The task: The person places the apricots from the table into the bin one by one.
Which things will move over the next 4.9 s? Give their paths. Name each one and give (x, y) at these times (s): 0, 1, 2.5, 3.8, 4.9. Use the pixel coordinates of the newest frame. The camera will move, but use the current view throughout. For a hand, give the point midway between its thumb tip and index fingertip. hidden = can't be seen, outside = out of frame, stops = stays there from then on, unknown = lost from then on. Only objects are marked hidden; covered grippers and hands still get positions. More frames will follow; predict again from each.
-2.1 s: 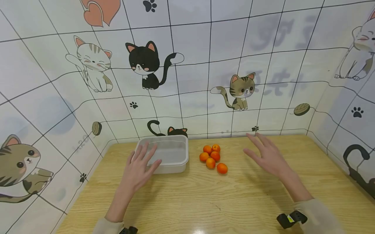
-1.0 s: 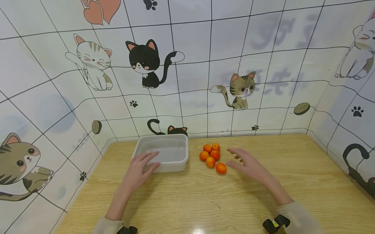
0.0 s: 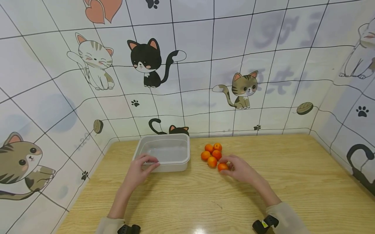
small orange apricot: (223, 168) (219, 160) (188, 151) (150, 158) (150, 158)
right hand: (222, 168) (218, 160) (190, 151) (189, 152) (203, 153)

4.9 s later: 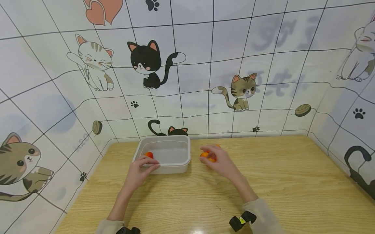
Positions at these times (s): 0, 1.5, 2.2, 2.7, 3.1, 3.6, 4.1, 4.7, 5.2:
small orange apricot: hidden (212, 164) (212, 163) (210, 158) (206, 155) (200, 151) (193, 148) (184, 149) (180, 153)
right hand: (202, 154) (211, 166) (211, 164) (210, 160) (207, 156) (201, 152) (194, 150) (185, 151) (183, 151)

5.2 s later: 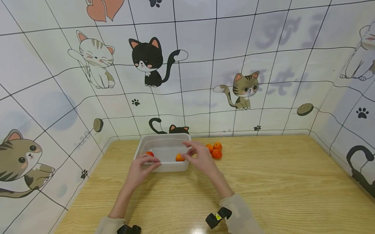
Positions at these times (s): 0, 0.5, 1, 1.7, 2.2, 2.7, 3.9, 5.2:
small orange apricot: (206, 157) (206, 157) (206, 157) (206, 157) (206, 157) (207, 157) (206, 151) (184, 151)
right hand: (184, 150) (186, 151) (195, 151) (204, 151) (206, 154) (206, 158) (206, 152) (185, 152)

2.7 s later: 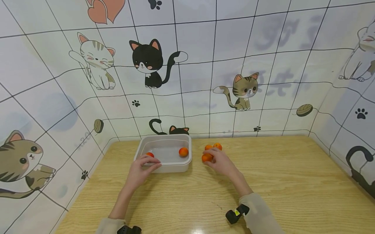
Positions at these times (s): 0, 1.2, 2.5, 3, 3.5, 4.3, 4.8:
small orange apricot: (207, 157) (206, 151) (184, 152) (175, 163) stops
right hand: (206, 159) (206, 152) (185, 153) (182, 154) (184, 154) (193, 151) (202, 151)

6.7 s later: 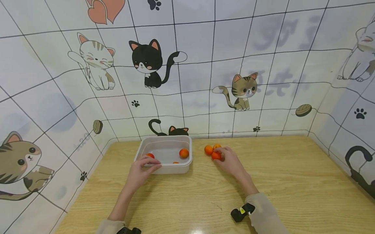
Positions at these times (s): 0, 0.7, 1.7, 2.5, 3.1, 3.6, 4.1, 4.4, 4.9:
small orange apricot: (216, 156) (213, 151) (195, 149) (184, 156) stops
right hand: (216, 156) (213, 152) (195, 149) (188, 151) (189, 151) (196, 148) (203, 145) (208, 143) (213, 144)

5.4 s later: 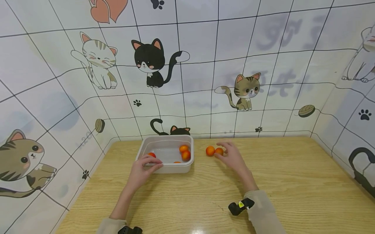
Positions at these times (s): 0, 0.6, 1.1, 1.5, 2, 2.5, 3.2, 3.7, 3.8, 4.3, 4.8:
small orange apricot: (219, 152) (219, 152) (219, 150) (215, 146) (209, 145) (193, 150) (185, 160) stops
right hand: (219, 149) (220, 152) (220, 149) (217, 146) (210, 145) (195, 151) (190, 155) (194, 151) (195, 150) (201, 147) (206, 145)

